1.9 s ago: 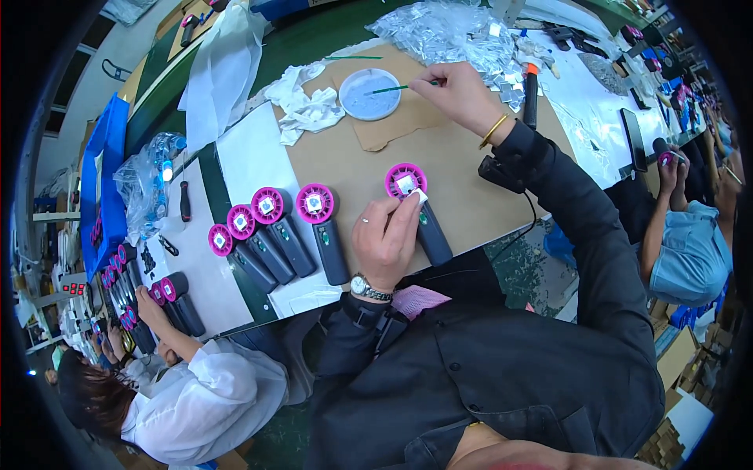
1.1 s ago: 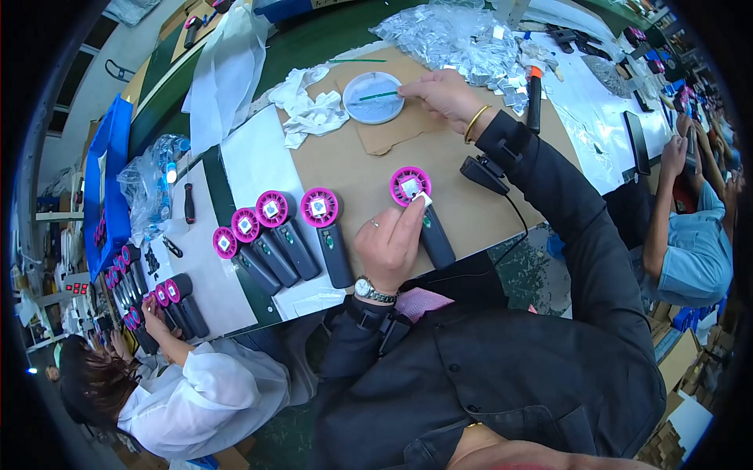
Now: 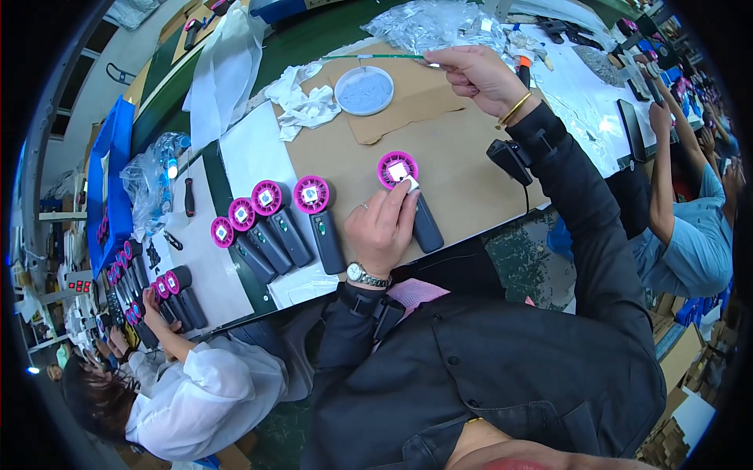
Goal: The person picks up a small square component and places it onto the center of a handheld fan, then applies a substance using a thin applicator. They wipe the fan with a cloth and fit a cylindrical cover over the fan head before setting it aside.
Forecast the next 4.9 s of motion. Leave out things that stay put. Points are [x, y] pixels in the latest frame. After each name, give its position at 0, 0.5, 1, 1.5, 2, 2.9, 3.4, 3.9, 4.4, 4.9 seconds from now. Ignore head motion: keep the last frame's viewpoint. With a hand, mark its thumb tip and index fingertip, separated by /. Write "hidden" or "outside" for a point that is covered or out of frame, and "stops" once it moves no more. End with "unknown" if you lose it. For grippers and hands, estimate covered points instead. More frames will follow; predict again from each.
thin green applicator stick: [398, 56] [423, 97] [433, 154] [432, 169] [426, 183] [437, 187] [416, 117] [388, 110] stops
small silver square component: hidden hidden hidden hidden hidden hidden hidden hidden [494, 90] [413, 154]
left hand: [414, 195]/[408, 182] [414, 195]/[409, 184] [411, 195]/[407, 186] [407, 195]/[407, 187] [406, 198]/[407, 190] [403, 197]/[400, 191] [408, 200]/[397, 193] [395, 201]/[386, 205] [396, 202]/[378, 206] [409, 195]/[361, 163]
right hand: [428, 56]/[425, 64] [471, 97]/[463, 107] [472, 149]/[465, 156] [462, 177]/[459, 166] [475, 202]/[451, 188] [494, 204]/[468, 190] [448, 128]/[446, 118] [453, 82]/[456, 78] [496, 88]/[495, 83] [419, 148]/[419, 140]

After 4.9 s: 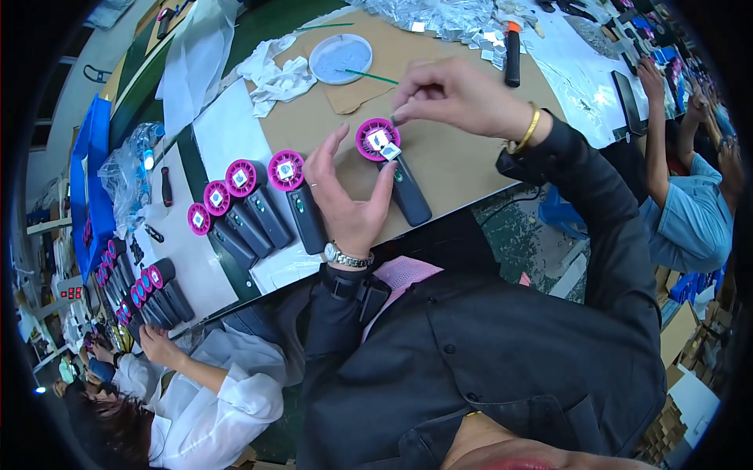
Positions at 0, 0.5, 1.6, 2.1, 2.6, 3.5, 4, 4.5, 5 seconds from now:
pink and gray handheld fan: [398, 173] [397, 172] [398, 173] [399, 173] [398, 172] [408, 185] [424, 201] [431, 229] [419, 223]
small silver square component: [395, 121] [378, 137] [377, 141] [379, 140] hidden hidden hidden hidden hidden
left hand: [393, 166]/[340, 133] [386, 168]/[349, 125] [386, 163]/[357, 129] [388, 163]/[359, 128] [388, 162]/[359, 128] [405, 178]/[364, 147] [422, 203]/[393, 188] [444, 233]/[406, 162] [435, 214]/[381, 154]
right hand: [402, 114]/[401, 106] [374, 131]/[377, 125] [382, 143]/[391, 118] [393, 143]/[388, 127] [389, 142]/[382, 129] [396, 161]/[390, 101] [414, 194]/[406, 113] [426, 235]/[435, 157] [411, 207]/[426, 157]

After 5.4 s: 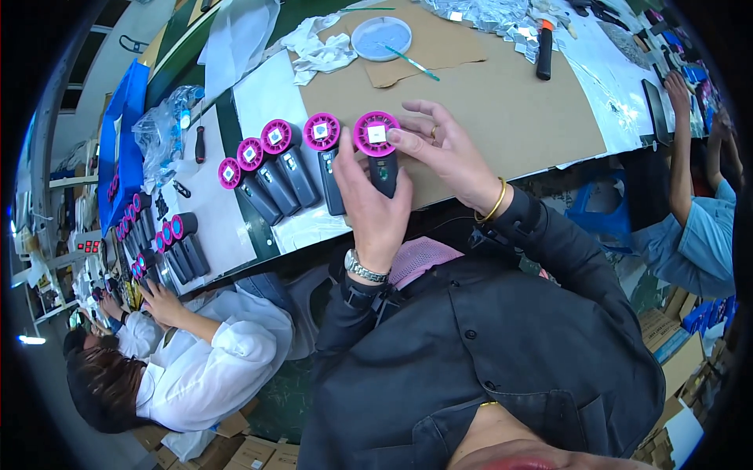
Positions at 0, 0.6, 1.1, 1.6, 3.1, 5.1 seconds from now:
thin green applicator stick: [411, 61] [411, 61] [407, 58] [415, 52] [393, 41] [410, 35]
pink and gray handheld fan: [381, 164] [395, 154] [406, 146] [423, 133] [410, 146] [411, 143]
left hand: [404, 173]/[344, 129] [414, 161]/[356, 117] [419, 144]/[362, 103] [428, 128]/[404, 79] [411, 127]/[389, 95] [416, 128]/[381, 92]
right hand: [399, 128]/[406, 105] [492, 37]/[424, 64] [427, 73]/[434, 68] [433, 72]/[442, 66] [406, 35]/[418, 40] [427, 31]/[434, 39]

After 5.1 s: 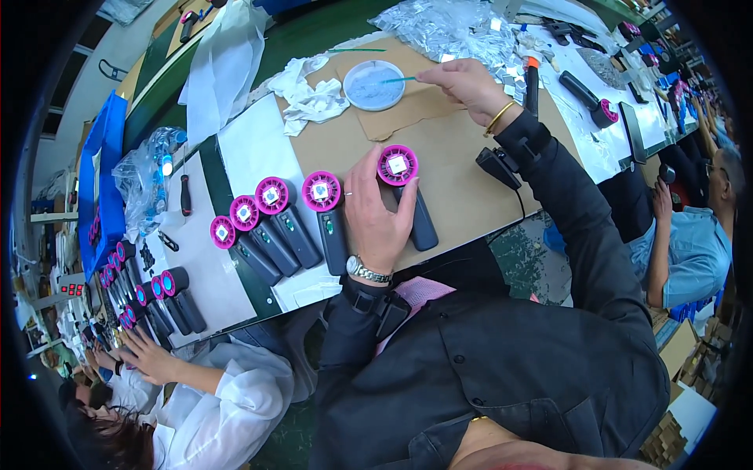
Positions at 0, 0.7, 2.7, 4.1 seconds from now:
thin green applicator stick: [400, 79] [428, 95] [436, 159] [414, 97]
pink and gray handheld fan: [409, 199] [411, 200] hidden [425, 200]
right hand: [418, 75]/[424, 82] [463, 105]/[463, 107] [470, 165]/[466, 159] [469, 164]/[469, 158]

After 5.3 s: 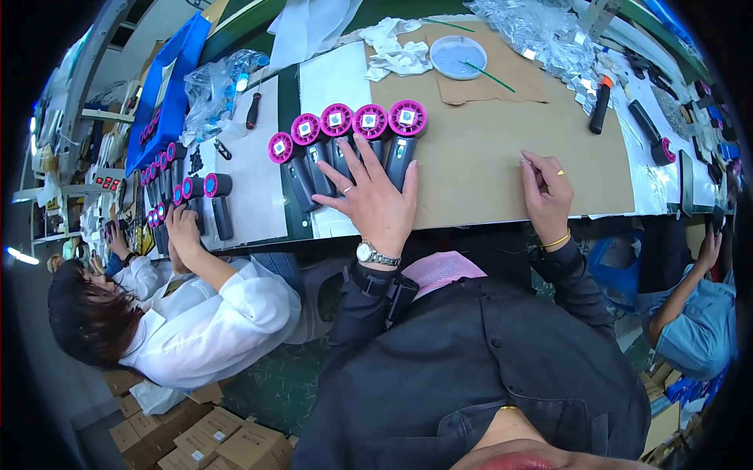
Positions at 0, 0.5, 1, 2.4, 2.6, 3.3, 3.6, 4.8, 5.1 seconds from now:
thin green applicator stick: [488, 75] [488, 75] [488, 75] [488, 75] [488, 75] [488, 75] [488, 75] [487, 66] [475, 60]
pink and gray handheld fan: [401, 147] [380, 137] [361, 117] stops
pink and gray handheld fan: [371, 149] [351, 139] [333, 124] stops
pink and gray handheld fan: [340, 147] [323, 139] [308, 125] stops
pink and gray handheld fan: [315, 156] [302, 149] [287, 136] stops
pink and gray handheld fan: [294, 173] [288, 183] [284, 176] [265, 150] stops
pink and gray handheld fan: [652, 134] [652, 134] [652, 134] [652, 134] [653, 135] [636, 116] [499, 159] [464, 165] [465, 165]
left hand: [410, 166]/[355, 135] [388, 151]/[336, 124] [327, 172]/[276, 174] [355, 153]/[332, 134] [377, 157]/[371, 149] [396, 157]/[391, 142] [416, 152]/[412, 133] [464, 153]/[467, 140] [465, 158]/[465, 145]
right hand: [525, 164]/[525, 153] [531, 169]/[530, 157] [527, 166]/[527, 156] [593, 149]/[597, 148] [641, 128]/[652, 120] [637, 127]/[636, 103] [500, 188]/[488, 179] [496, 79]/[502, 67] [493, 65]/[497, 66]

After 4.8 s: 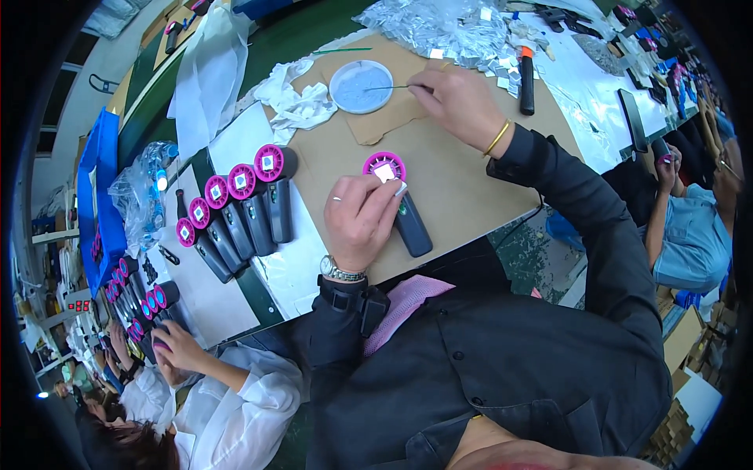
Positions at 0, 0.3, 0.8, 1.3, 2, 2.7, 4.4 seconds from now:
thin green applicator stick: [392, 87] [377, 83] [368, 88] [367, 91] [395, 60] [401, 63] [421, 170]
right hand: [406, 96]/[409, 80] [398, 80]/[404, 78] [384, 85]/[392, 86] [385, 87]/[390, 91] [428, 61]/[424, 67] [441, 63]/[435, 71] [457, 178]/[450, 168]

